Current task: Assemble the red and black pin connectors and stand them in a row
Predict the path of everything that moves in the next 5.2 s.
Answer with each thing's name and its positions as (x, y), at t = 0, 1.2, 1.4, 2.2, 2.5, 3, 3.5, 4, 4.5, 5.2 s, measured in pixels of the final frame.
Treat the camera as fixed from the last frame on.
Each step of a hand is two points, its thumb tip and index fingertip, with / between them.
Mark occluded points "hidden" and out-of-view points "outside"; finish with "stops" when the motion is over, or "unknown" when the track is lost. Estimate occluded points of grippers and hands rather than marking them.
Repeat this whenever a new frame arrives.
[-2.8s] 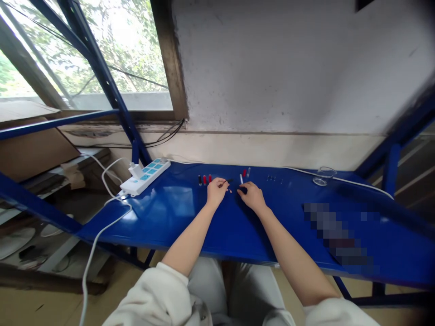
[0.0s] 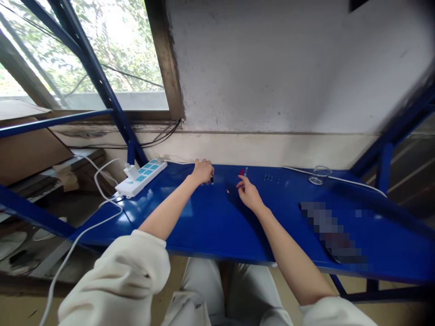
red pin connector: (242, 172) (242, 172) (242, 172) (237, 178) (235, 181) (225, 182) (227, 182) (231, 185) (222, 180) (218, 180)
clear plastic sleeve: (246, 170) (246, 170) (246, 170) (246, 170) (246, 170) (246, 170) (239, 180) hidden hidden hidden
left hand: (211, 175)/(212, 177) (218, 176)/(222, 171) (233, 177)/(238, 168) (240, 174)/(242, 174) (234, 181)/(235, 179) (223, 184)/(222, 183) (224, 183)/(223, 182) (228, 186)/(228, 184) (216, 182)/(216, 175) (205, 182)/(206, 179)
right hand: (241, 188)/(237, 176) (243, 187)/(240, 178) (248, 189)/(245, 180) (246, 188)/(245, 181) (242, 185)/(243, 179) (241, 180)/(241, 176) (247, 177)/(246, 179) (238, 181)/(236, 183) (224, 185)/(224, 185) (217, 185)/(219, 184)

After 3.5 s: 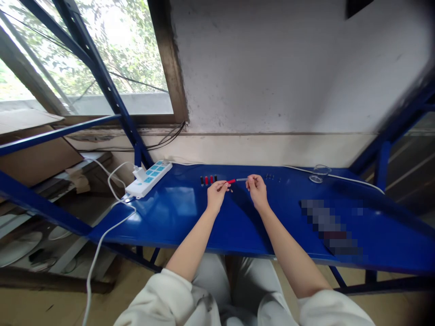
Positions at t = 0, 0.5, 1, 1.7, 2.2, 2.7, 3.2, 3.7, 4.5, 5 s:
red pin connector: (231, 182) (236, 185) (226, 180) (222, 180) stops
left hand: (228, 183)/(227, 182) (233, 186)/(232, 184) (221, 182)/(220, 176) (210, 182)/(211, 179) (224, 185)/(226, 187) (221, 187)/(223, 191) (223, 186)/(224, 191) (224, 186)/(225, 191) (226, 182)/(222, 175) (223, 182)/(224, 179)
right hand: (250, 177)/(249, 179) (242, 181)/(240, 183) (228, 185)/(228, 185) (221, 185)/(223, 184) (243, 184)/(242, 180) (253, 189)/(249, 186) (252, 189)/(247, 187) stops

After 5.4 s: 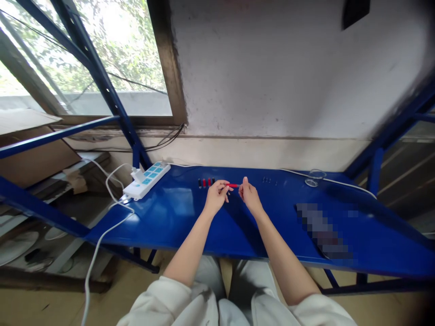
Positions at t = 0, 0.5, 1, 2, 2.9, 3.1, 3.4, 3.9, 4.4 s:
red pin connector: (233, 186) (234, 187) (229, 186) (241, 179) stops
left hand: (230, 186)/(228, 184) (231, 186)/(230, 187) (225, 182)/(225, 186) (226, 185)/(227, 186) (228, 191)/(231, 193) (228, 191)/(231, 194) (226, 191)/(228, 189) (217, 188)/(212, 174) (215, 186)/(217, 181)
right hand: (244, 180)/(241, 192) (240, 181)/(239, 194) (246, 179)/(244, 185) (239, 181)/(241, 183) (241, 179)/(242, 178) (242, 180)/(242, 179) (243, 181)/(243, 180) (240, 186)/(239, 185) (236, 189)/(234, 189)

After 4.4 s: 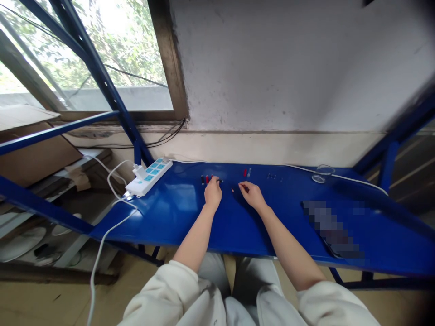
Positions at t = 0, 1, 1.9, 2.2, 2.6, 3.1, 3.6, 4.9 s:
black pin connector: (219, 181) (233, 182) (232, 184) (230, 183) (229, 184) (243, 176) stops
left hand: (218, 182)/(220, 177) (230, 184)/(230, 182) (232, 183)/(230, 179) (233, 184)/(232, 182) (234, 185)/(232, 183) (244, 179)/(244, 177) (245, 177)/(245, 177) (215, 179)/(217, 176)
right hand: (240, 186)/(238, 186) (242, 180)/(241, 190) (238, 185)/(237, 185) (237, 187)/(234, 186) (250, 181)/(249, 180) (250, 178)/(251, 179) (250, 179)/(249, 180) (234, 188)/(232, 190)

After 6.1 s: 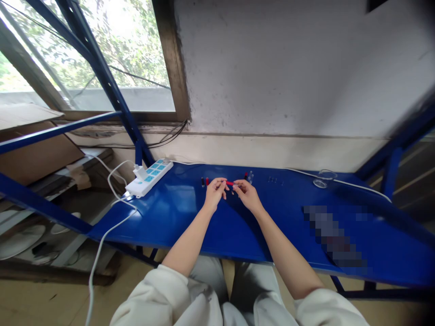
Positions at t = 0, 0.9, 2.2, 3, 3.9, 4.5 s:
red pin connector: (230, 184) (225, 183) (246, 182) stops
red pin connector: (207, 182) (207, 182) (207, 182) hidden (232, 185) (231, 184)
left hand: (227, 181)/(226, 180) (230, 183)/(228, 182) (242, 185)/(239, 181) (210, 183)/(208, 174) (230, 185)/(230, 183) (227, 182)/(228, 182)
right hand: (235, 186)/(234, 184) (246, 187)/(246, 186) (252, 187)/(253, 187) (239, 188)/(243, 197) (239, 183)/(239, 194) (238, 184)/(236, 189)

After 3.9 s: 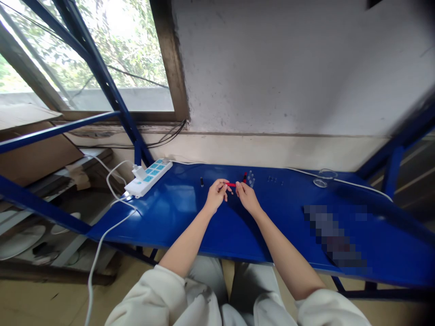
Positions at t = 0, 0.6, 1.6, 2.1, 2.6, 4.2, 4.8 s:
red pin connector: (231, 185) (230, 184) (236, 187) (243, 185) (244, 185) hidden hidden
black pin connector: (202, 182) (202, 182) (202, 182) (202, 182) (202, 182) (227, 175) (228, 175)
left hand: (228, 184)/(229, 183) (226, 182)/(226, 182) (239, 186)/(236, 186) (244, 188)/(243, 188) (245, 189)/(242, 189) (223, 173)/(225, 170) (220, 171)/(224, 179)
right hand: (238, 182)/(238, 194) (237, 183)/(235, 189) (252, 194)/(252, 193) (253, 192)/(253, 191) (252, 191)/(253, 191) (236, 168)/(233, 181) (235, 169)/(231, 179)

